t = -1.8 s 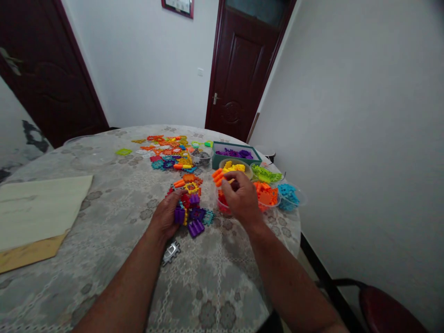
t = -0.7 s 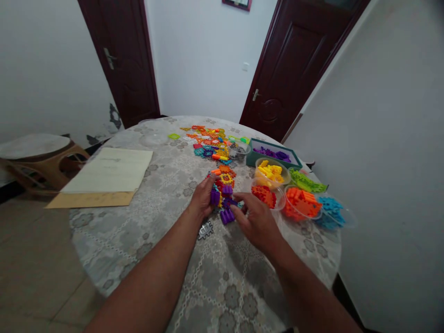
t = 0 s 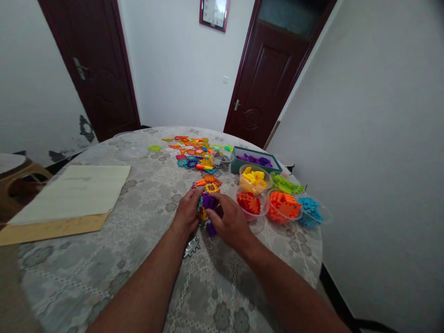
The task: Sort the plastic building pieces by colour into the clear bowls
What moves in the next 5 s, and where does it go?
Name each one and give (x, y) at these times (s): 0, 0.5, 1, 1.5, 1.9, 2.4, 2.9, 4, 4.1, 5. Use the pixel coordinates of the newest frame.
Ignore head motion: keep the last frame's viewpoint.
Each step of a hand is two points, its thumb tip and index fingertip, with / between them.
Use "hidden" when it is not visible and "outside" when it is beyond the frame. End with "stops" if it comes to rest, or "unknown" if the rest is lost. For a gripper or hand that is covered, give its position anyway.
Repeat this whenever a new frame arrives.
red gear piece: hidden hidden hidden (208, 212) (252, 190) (254, 196) stops
yellow square lattice piece: (203, 214) (205, 214) (206, 214) (204, 217) (202, 214) (207, 212) (213, 204) (251, 172) stops
teal square lattice piece: hidden (200, 203) (202, 205) (204, 207) (201, 204) (203, 205) (204, 204) (217, 196) (221, 195) (326, 206)
left hand: (206, 187)/(205, 189) (205, 186)/(206, 188) (208, 186)/(213, 188) (208, 187)/(216, 192) (202, 183)/(209, 191) (202, 185)/(205, 197) (204, 185)/(208, 192) (220, 199)/(217, 192) (221, 199)/(217, 193) (210, 193)/(205, 189)
right hand: (209, 211)/(208, 195) (258, 155)/(258, 148) (213, 206)/(206, 196) (212, 212)/(208, 209) (257, 192)/(255, 184) (209, 221)/(205, 209) (226, 212)/(221, 203) (223, 201)/(219, 196) (227, 201)/(223, 197) (329, 209)/(330, 208)

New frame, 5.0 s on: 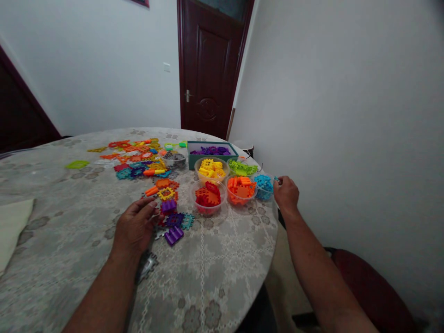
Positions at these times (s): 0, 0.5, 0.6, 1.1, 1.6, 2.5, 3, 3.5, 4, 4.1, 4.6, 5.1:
purple triple-tube piece: (174, 236) (174, 236) (174, 236) (160, 236) (150, 233) (154, 232) (153, 230) (153, 224) (153, 217) (154, 218) (155, 210) (148, 204)
purple triple-tube piece: (169, 206) (169, 206) (169, 206) (169, 206) (159, 207) hidden hidden hidden hidden hidden hidden hidden
yellow gear piece: (166, 193) (166, 193) (166, 193) (166, 193) hidden hidden hidden hidden hidden hidden (164, 205) (160, 197)
dark purple square lattice piece: (175, 220) (175, 220) (175, 220) (159, 228) hidden hidden hidden hidden hidden hidden hidden (147, 199)
orange triple-tube piece: (151, 191) (151, 191) (151, 191) (151, 191) (151, 191) (144, 207) hidden hidden hidden hidden hidden hidden
left hand: (159, 202)/(154, 199) (140, 201)/(136, 199) (142, 201)/(139, 200) (167, 266)/(149, 226) (159, 235)/(158, 218) (164, 235)/(150, 208) (158, 233)/(153, 208) (160, 225)/(156, 210) (154, 223)/(159, 208) (156, 223)/(159, 208) (162, 210)/(160, 199) (163, 199)/(152, 198)
right hand: (278, 181)/(279, 180) (198, 247)/(190, 228) (186, 252)/(181, 225) (167, 241)/(161, 222) (158, 207)/(148, 200) (156, 206)/(155, 207) (158, 206)/(152, 215) (162, 201)/(154, 210) (165, 200)/(155, 208) (164, 200)/(155, 207) (173, 195)/(163, 201) (171, 195)/(164, 204)

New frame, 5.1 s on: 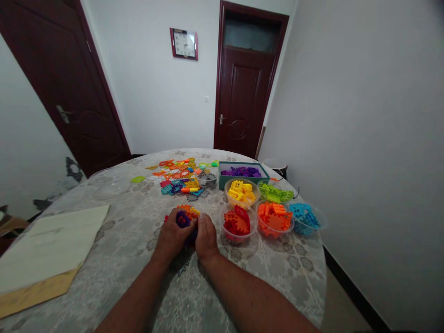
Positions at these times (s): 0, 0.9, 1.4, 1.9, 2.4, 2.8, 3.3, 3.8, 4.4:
purple triple-tube piece: (182, 221) (174, 237) (169, 245) (170, 246) (170, 247) (175, 250) (179, 259) (176, 255) (175, 251)
yellow gear piece: (192, 216) (191, 218) (225, 189) (237, 187) stops
teal gear piece: hidden hidden (174, 238) (176, 238) (176, 238) (181, 244) (186, 254) (182, 250) (182, 244)
dark purple square lattice piece: (182, 216) (170, 218) (164, 219) (167, 219) (166, 221) (174, 221) (184, 226) (181, 224) (178, 221)
light grey gear piece: hidden hidden (177, 254) (178, 255) (178, 255) (180, 263) (182, 273) (179, 271) (180, 264)
orange lattice gear piece: hidden hidden (179, 218) (182, 217) (181, 219) (190, 222) (201, 231) (209, 228) (237, 207)
right hand: (202, 215)/(195, 223) (199, 214)/(195, 217) (229, 189)/(227, 184) (259, 178)/(252, 177) outside (201, 246)/(197, 248) (206, 241)/(205, 226) (211, 236)/(212, 221) (243, 217)/(239, 203)

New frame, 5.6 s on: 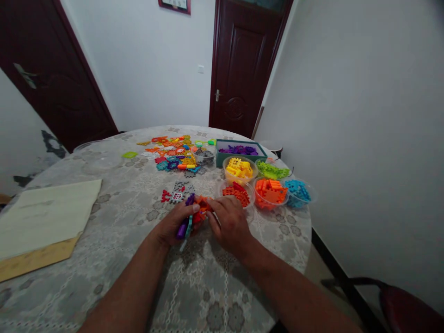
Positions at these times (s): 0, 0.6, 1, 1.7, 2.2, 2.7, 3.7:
purple triple-tube piece: (182, 230) (179, 225) (178, 230) (176, 222) (183, 220) (183, 219) (190, 227)
teal gear piece: (189, 227) (186, 221) (184, 228) (181, 216) (191, 211) (188, 207) (200, 217)
dark purple square lattice piece: (190, 200) (183, 197) (185, 199) (178, 193) (180, 195) (184, 196) (192, 199)
light grey gear piece: (184, 244) (183, 238) (180, 244) (181, 234) (188, 227) (188, 228) hidden
orange triple-tube piece: (200, 201) (192, 211) (192, 216) hidden hidden hidden hidden
orange lattice piece: (204, 205) (239, 185) (229, 194) hidden hidden hidden hidden
solid orange toothed piece: (200, 212) (202, 198) (203, 202) (225, 192) (238, 189) (224, 195) (229, 194)
red square lattice piece: hidden hidden hidden (188, 207) (192, 199) (190, 197) (205, 205)
left hand: (201, 207)/(202, 206) (196, 202)/(199, 198) (195, 207)/(201, 203) (192, 197)/(194, 194) (194, 191)/(189, 198) (186, 185)/(188, 200) (204, 195)/(201, 204)
right hand: (207, 214)/(204, 201) (246, 183)/(244, 182) (233, 194)/(228, 189) (232, 194)/(228, 185) (245, 184)/(242, 182) (228, 196)/(226, 191) (206, 215)/(200, 210)

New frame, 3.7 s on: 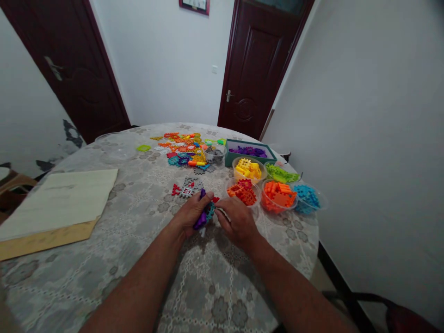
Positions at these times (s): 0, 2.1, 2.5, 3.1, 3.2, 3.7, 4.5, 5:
purple triple-tube piece: (200, 221) hidden (200, 219) (195, 221) (194, 220) (191, 219) (185, 208) (186, 208)
teal gear piece: (210, 212) hidden hidden (207, 214) (206, 213) (202, 211) (195, 195) (197, 194)
dark purple square lattice piece: (203, 194) (204, 194) (203, 194) (205, 195) (205, 195) (214, 186) (263, 175) (283, 170)
light grey gear piece: hidden hidden hidden hidden hidden (194, 227) (189, 213) (190, 212)
red square lattice piece: (215, 201) (242, 185) stops
right hand: (217, 211)/(211, 205) (215, 194)/(211, 197) (206, 198)/(207, 201) (210, 192)/(211, 201) (210, 192)/(211, 201) (220, 191)/(218, 196) (269, 175)/(266, 170) (288, 170)/(286, 169)

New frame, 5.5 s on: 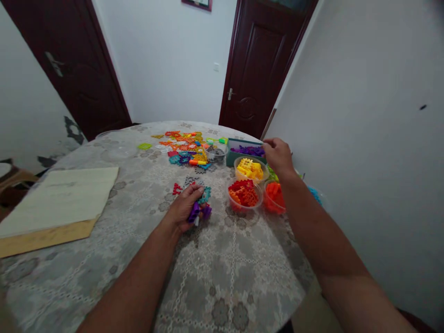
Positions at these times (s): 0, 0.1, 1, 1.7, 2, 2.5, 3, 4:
purple triple-tube piece: (194, 213) (195, 213) (194, 210) (194, 209) (195, 208) (201, 208) (196, 206) (197, 193)
teal gear piece: (204, 194) (205, 195) (311, 185) (309, 193) hidden hidden hidden hidden
light grey gear piece: (196, 221) (197, 222) (198, 218) (198, 216) (199, 216) (202, 215) (206, 214) (213, 153)
left hand: (208, 188)/(203, 188) (209, 187)/(203, 188) (205, 183)/(205, 188) (199, 181)/(202, 188) (196, 178)/(201, 189) (200, 181)/(205, 191) (190, 177)/(197, 190) (195, 194)/(189, 183)

